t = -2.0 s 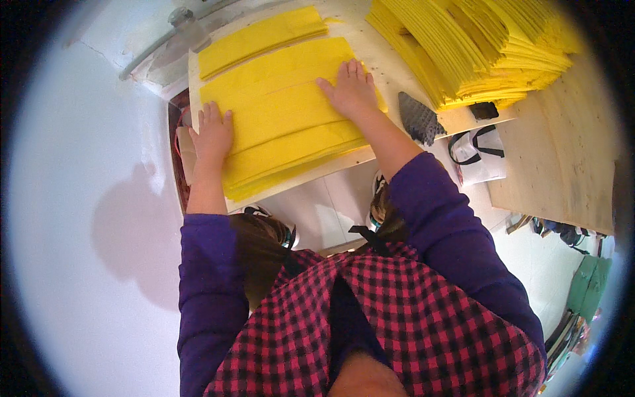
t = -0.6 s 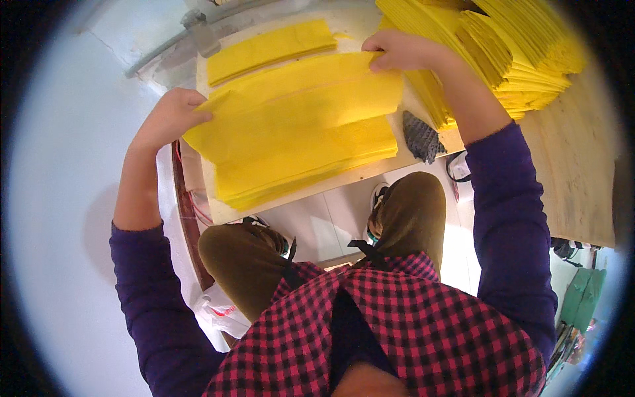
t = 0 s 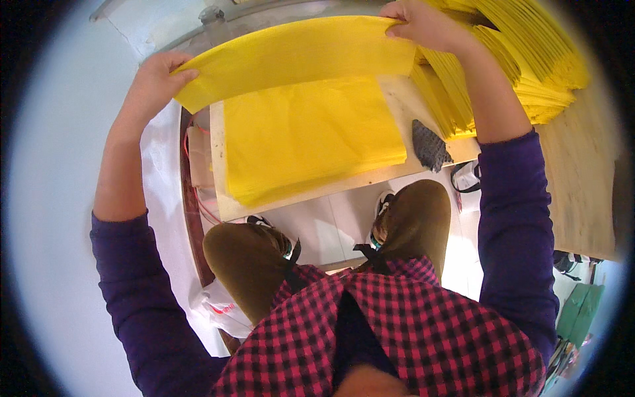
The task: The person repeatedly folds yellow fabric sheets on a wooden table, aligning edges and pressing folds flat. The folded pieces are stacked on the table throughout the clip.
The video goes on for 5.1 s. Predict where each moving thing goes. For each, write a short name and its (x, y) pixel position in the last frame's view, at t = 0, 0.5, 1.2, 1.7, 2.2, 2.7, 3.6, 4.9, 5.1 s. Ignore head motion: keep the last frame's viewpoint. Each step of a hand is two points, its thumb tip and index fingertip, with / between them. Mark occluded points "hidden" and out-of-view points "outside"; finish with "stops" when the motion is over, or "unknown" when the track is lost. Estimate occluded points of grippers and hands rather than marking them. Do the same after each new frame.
folded yellow fabric sheet: (295, 52) (281, 31) (286, 52) (285, 53) (283, 49) (282, 51) (285, 46) stops
left hand: (191, 73)/(191, 67) (199, 47)/(204, 39) (226, 79)/(237, 70) (227, 82)/(237, 73) (223, 78)/(232, 69) (224, 85)/(233, 74) (174, 174)/(180, 148) (233, 231)/(230, 217) (233, 229)/(230, 215)
right hand: (396, 36)/(391, 31) (352, 4)/(344, 0) (348, 52)/(336, 49) (348, 53)/(334, 48) (345, 59)/(330, 47) (345, 63)/(329, 48) (446, 10)/outside unknown

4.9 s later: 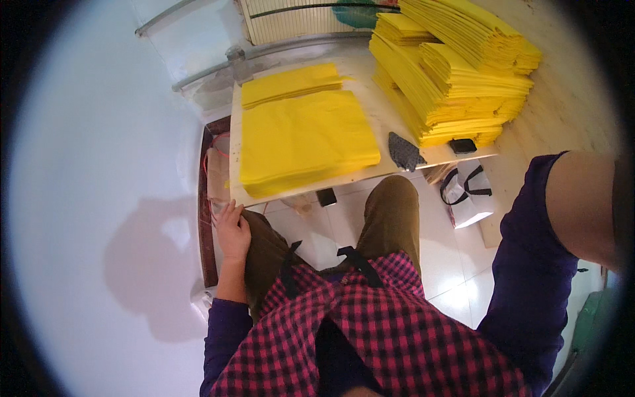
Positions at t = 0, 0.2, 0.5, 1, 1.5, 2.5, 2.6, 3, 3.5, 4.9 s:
left hand: (240, 217)/(239, 206) (240, 215)/(240, 203) (240, 212)/(240, 199) (277, 135)/(281, 121) (295, 129)/(287, 116) (251, 132)/(242, 119) (240, 138)/(233, 130) (241, 148)/(239, 143) (238, 144)/(237, 139) (244, 152)/(238, 141)
right hand: (529, 92)/(501, 58) (574, 99)/(542, 51) unknown

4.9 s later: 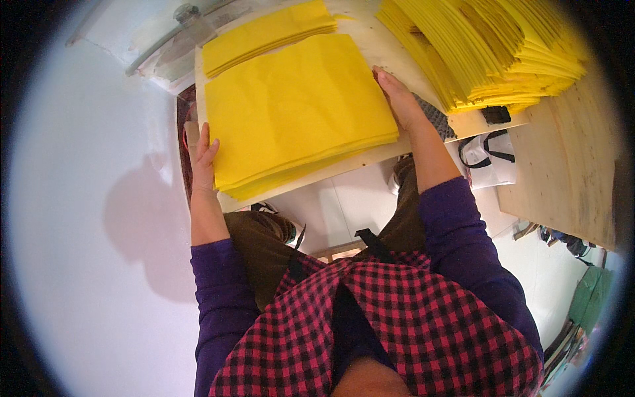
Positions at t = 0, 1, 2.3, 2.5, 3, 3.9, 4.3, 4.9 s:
left hand: (217, 140)/(207, 123) (215, 138)/(211, 122) (266, 105)/(256, 85) unknown
right hand: (381, 70)/(372, 70) (380, 73)/(368, 71) (312, 83)/(326, 59) unknown

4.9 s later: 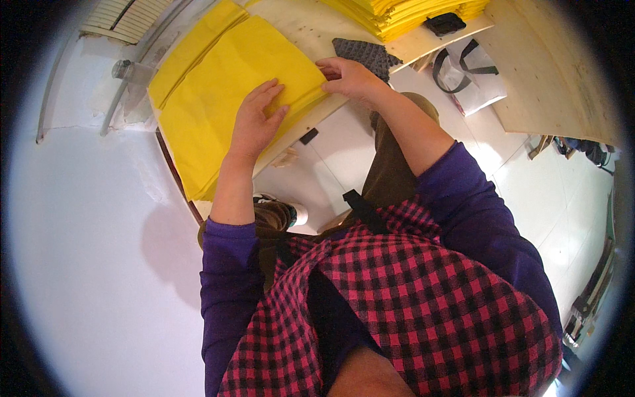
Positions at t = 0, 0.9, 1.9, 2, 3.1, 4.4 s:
wide yellow fabric sheet: (233, 98) (233, 96) (216, 91) (216, 91) (220, 94) (229, 95)
left hand: (284, 108)/(281, 88) (282, 106)/(280, 96) (249, 93)/(249, 84) (249, 93)/(249, 84) (259, 98)/(258, 91) (284, 110)/(279, 97)
right hand: (323, 87)/(315, 67) (322, 87)/(316, 67) (318, 101)/(306, 65) (319, 99)/(306, 66) (322, 92)/(311, 70) (312, 81)/(313, 62)

